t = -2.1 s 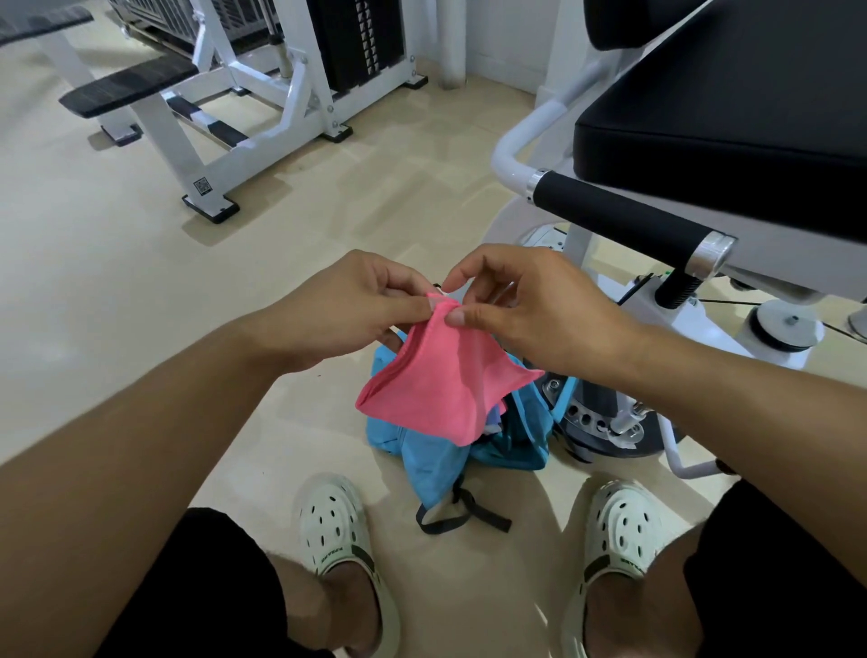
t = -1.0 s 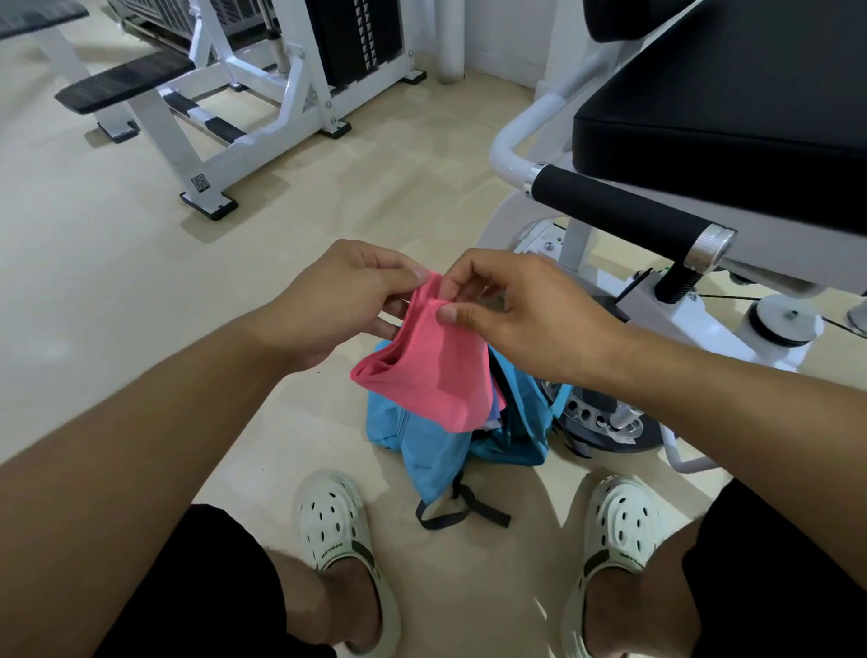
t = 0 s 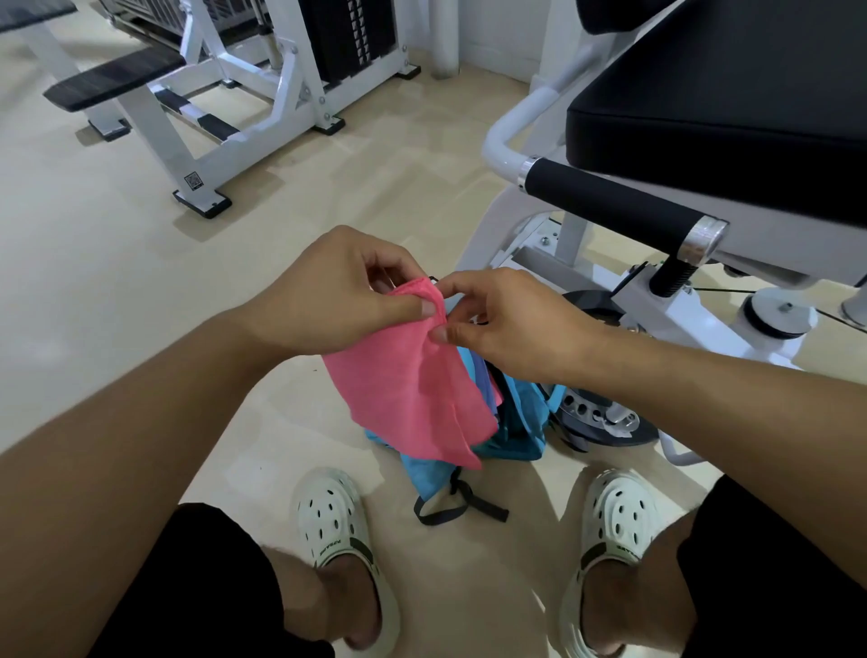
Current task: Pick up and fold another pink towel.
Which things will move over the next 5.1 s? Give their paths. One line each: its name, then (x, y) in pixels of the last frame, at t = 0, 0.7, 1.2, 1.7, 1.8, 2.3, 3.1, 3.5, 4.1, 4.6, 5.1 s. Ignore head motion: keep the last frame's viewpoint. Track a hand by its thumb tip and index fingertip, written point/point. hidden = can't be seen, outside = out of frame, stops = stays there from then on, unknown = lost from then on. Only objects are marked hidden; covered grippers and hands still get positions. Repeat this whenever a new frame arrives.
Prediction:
pink towel: (406, 380) (419, 358) (388, 321) (407, 341) (425, 364) (415, 386) (406, 366) (419, 375) (418, 381) (420, 370) (426, 367)
left hand: (428, 306)/(435, 302) (431, 285)/(429, 289) (351, 215)/(341, 235) (355, 264)/(346, 272) (383, 284)/(380, 277) (451, 305)/(444, 327) (428, 296)/(418, 302) (434, 320)/(434, 321) (434, 306)/(443, 316) (415, 295)/(422, 310) (441, 298)/(437, 305)
right hand: (433, 330)/(416, 307) (437, 344)/(458, 323) (476, 362)/(470, 359) (460, 335)/(437, 327) (451, 335)/(436, 315) (430, 329)/(457, 274) (448, 304)/(441, 300) (445, 314)/(442, 291) (451, 311)/(446, 302) (450, 306)/(449, 300) (452, 304)/(453, 300)

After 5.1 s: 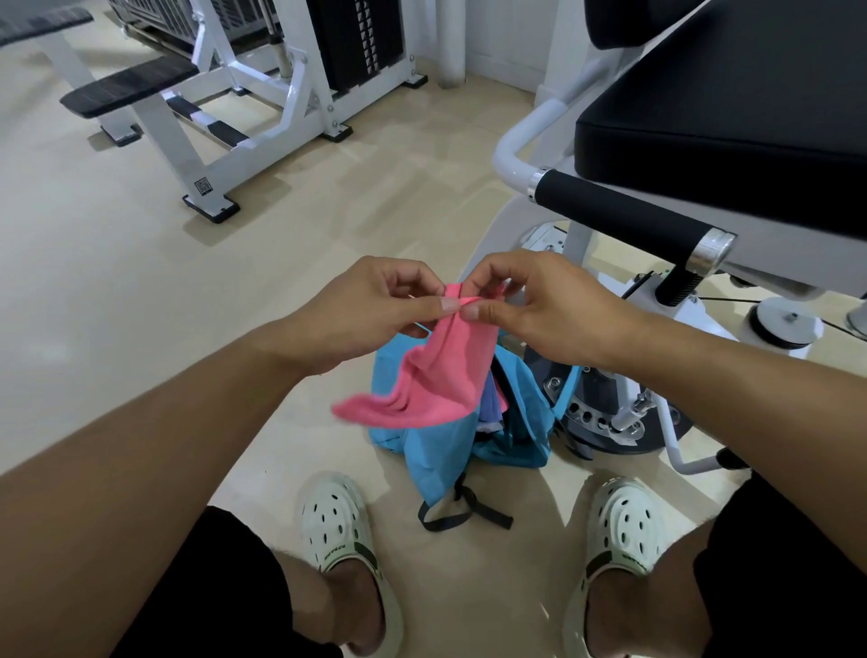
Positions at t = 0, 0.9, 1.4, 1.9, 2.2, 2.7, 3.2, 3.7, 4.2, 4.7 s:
pink towel: (436, 373) (459, 385) (465, 379) (465, 376) (470, 377) (466, 382) (455, 384) (447, 355) (449, 363) (461, 365)
left hand: (452, 305)/(447, 312) (450, 307)/(450, 308) (451, 305)/(452, 310) (458, 316)/(450, 293) (461, 320)/(456, 293) (455, 301)/(461, 312) (441, 326)/(433, 312) (399, 305)/(393, 294) (394, 310)/(413, 303) (405, 307)/(424, 303)
right hand: (463, 312)/(464, 307) (460, 321)/(463, 307) (460, 305)/(469, 300) (470, 309)/(467, 303) (467, 311)/(469, 301) (468, 313)/(475, 308) (485, 357)/(483, 318) (495, 335)/(508, 312) (484, 331)/(508, 316) (484, 337)/(500, 320)

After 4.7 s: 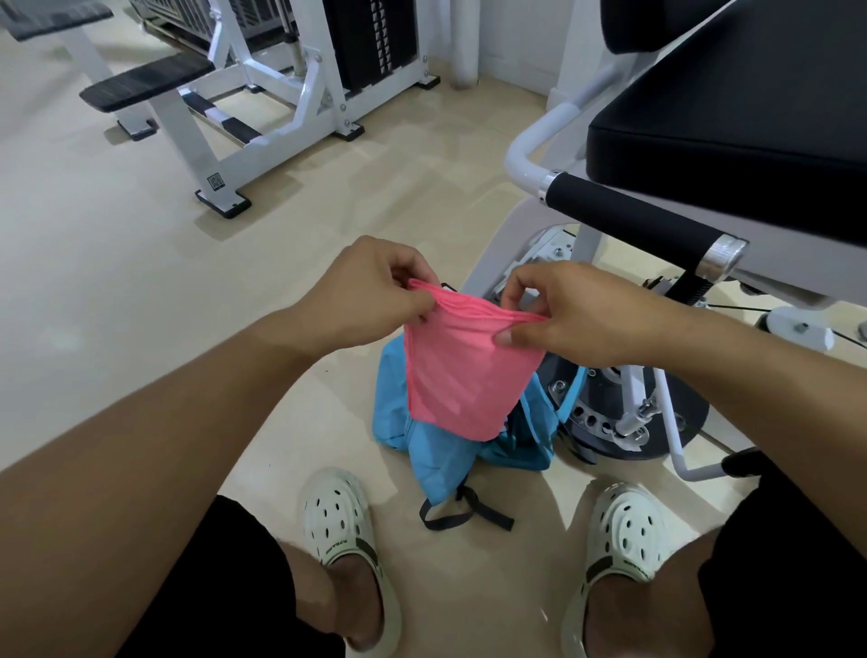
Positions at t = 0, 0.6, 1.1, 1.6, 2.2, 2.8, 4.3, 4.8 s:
pink towel: (467, 364) (483, 375) (494, 384) (483, 373) (476, 363) (458, 369) (457, 373) (468, 361)
left hand: (414, 305)/(432, 301) (437, 298)/(453, 280) (466, 370)/(457, 334) (450, 376)/(459, 346) (392, 400)/(391, 390) (426, 340)/(427, 325) (450, 342)/(457, 340) (442, 326)/(432, 276)
right hand: (492, 337)/(508, 320) (456, 322)/(482, 317) (465, 322)/(483, 327) (472, 299)/(476, 309) (537, 290)/(541, 303) (480, 309)/(484, 328) (454, 338)/(453, 329) (457, 342)/(467, 331)

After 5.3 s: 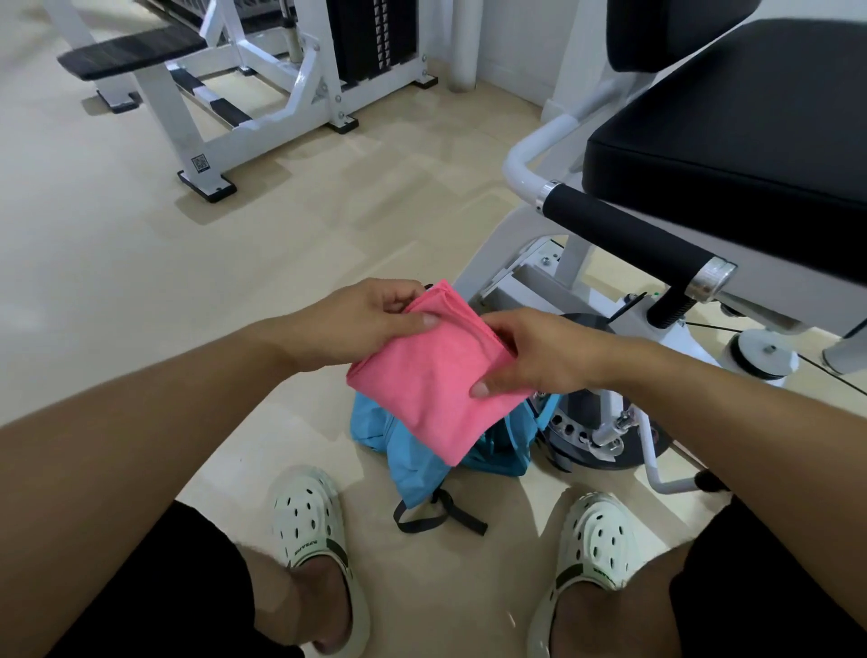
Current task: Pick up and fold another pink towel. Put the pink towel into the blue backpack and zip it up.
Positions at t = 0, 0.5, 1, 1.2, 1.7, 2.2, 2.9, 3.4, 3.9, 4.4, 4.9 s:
pink towel: (438, 373) (434, 370) (462, 309) (470, 315) (458, 350) (451, 374) (481, 369) (499, 383) (519, 373) (510, 389) (540, 397)
blue backpack: (423, 448) (423, 448) (423, 448) (423, 448) (423, 448) (423, 448) (423, 448) (423, 448) (423, 448) (423, 448) (503, 389)
left hand: (437, 320)/(433, 332) (421, 278)/(405, 312) (412, 283)/(404, 353) (423, 274)/(455, 329) (439, 354)/(440, 345) (453, 306)/(479, 341) (441, 403)/(441, 330) (470, 381)/(458, 366) (464, 378)/(440, 371) (449, 511)/(453, 448) (444, 481)/(427, 441)
right hand: (469, 395)/(463, 355) (483, 389)/(462, 355) (481, 279)/(479, 270) (490, 288)/(488, 285) (473, 369)/(479, 344) (452, 373)/(455, 370) (535, 362)/(469, 336) (490, 404)/(467, 357) (508, 373)/(517, 365) (517, 388)/(526, 400) (555, 400)/(555, 398)

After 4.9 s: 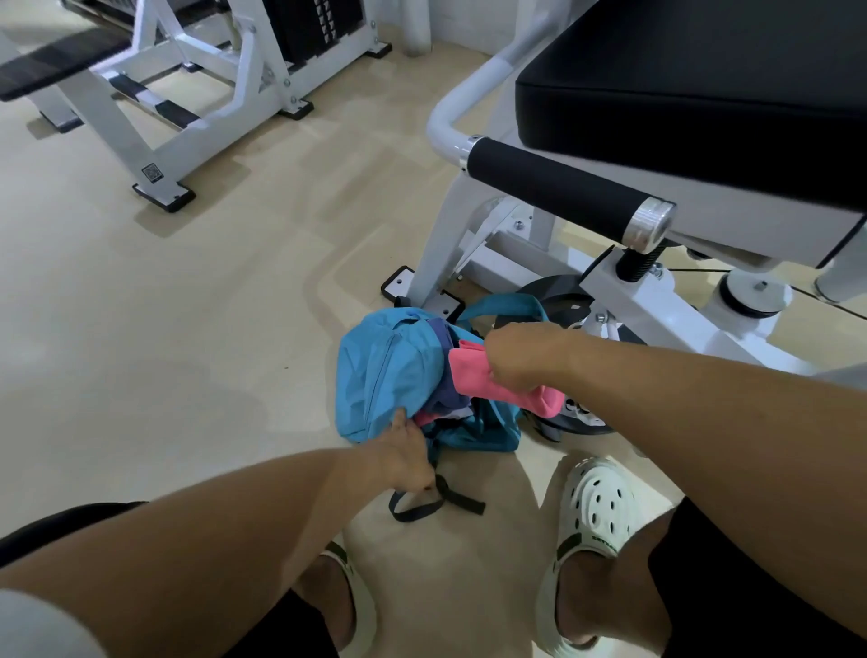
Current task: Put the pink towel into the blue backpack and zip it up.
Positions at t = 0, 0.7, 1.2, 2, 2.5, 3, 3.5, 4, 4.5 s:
pink towel: (490, 379) (451, 357) (418, 339) (430, 354) (430, 354) hidden hidden hidden hidden
blue backpack: (423, 383) (411, 383) (393, 367) (405, 363) (400, 371) (321, 409) (314, 424) (326, 426) (351, 414)
left hand: (426, 470)/(408, 430) (371, 361)/(386, 321) (393, 373)/(380, 318) (400, 386)/(391, 325) (383, 365)/(395, 348) (392, 340)/(401, 340) (402, 316)/(407, 347) (367, 376)/(382, 381) (376, 366)/(369, 366)
right hand: (521, 375)/(519, 374) (458, 346)/(465, 355) (425, 342)/(433, 332) (497, 389)/(520, 366) (503, 318)/(503, 335) (421, 296)/(415, 311) (409, 328)/(407, 333) (385, 381)/(393, 390) (464, 353)/(458, 357)

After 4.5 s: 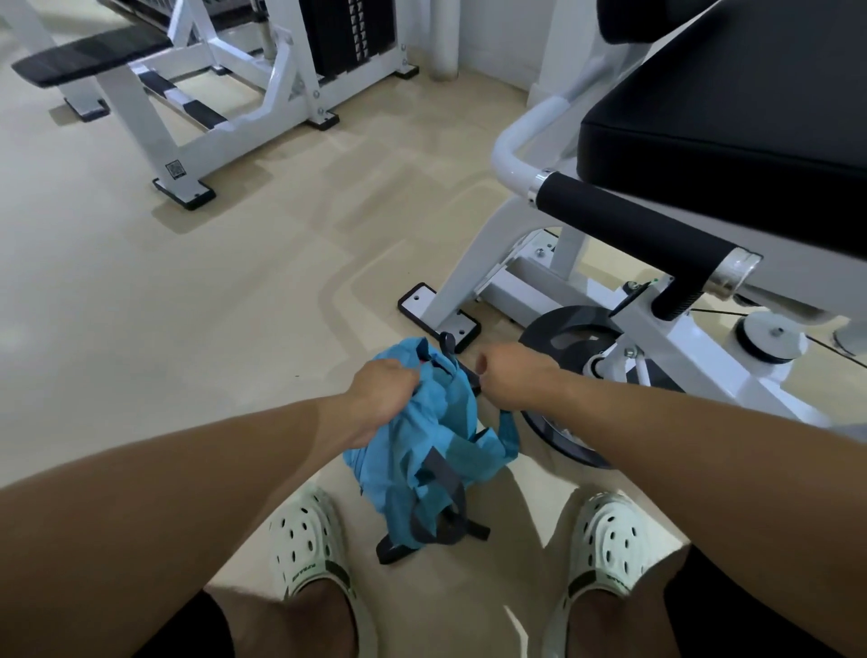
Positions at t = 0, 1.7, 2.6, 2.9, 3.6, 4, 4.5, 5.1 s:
blue backpack: (427, 441) (409, 433) (440, 455) (487, 460) (498, 475) (486, 441) (463, 423) (428, 401)
left hand: (408, 384)/(403, 385) (408, 343)/(411, 333) (469, 405)/(427, 371) (536, 414)/(483, 410) (429, 384)/(440, 377) (400, 370)/(397, 369) (450, 356)/(442, 347) (361, 311)/(356, 308)
right hand: (495, 378)/(488, 381) (485, 388)/(487, 397) (458, 309)/(460, 328) (464, 313)/(456, 327) (434, 350)/(450, 371) (476, 338)/(502, 354) (458, 310)/(478, 325) (473, 302)/(485, 327)

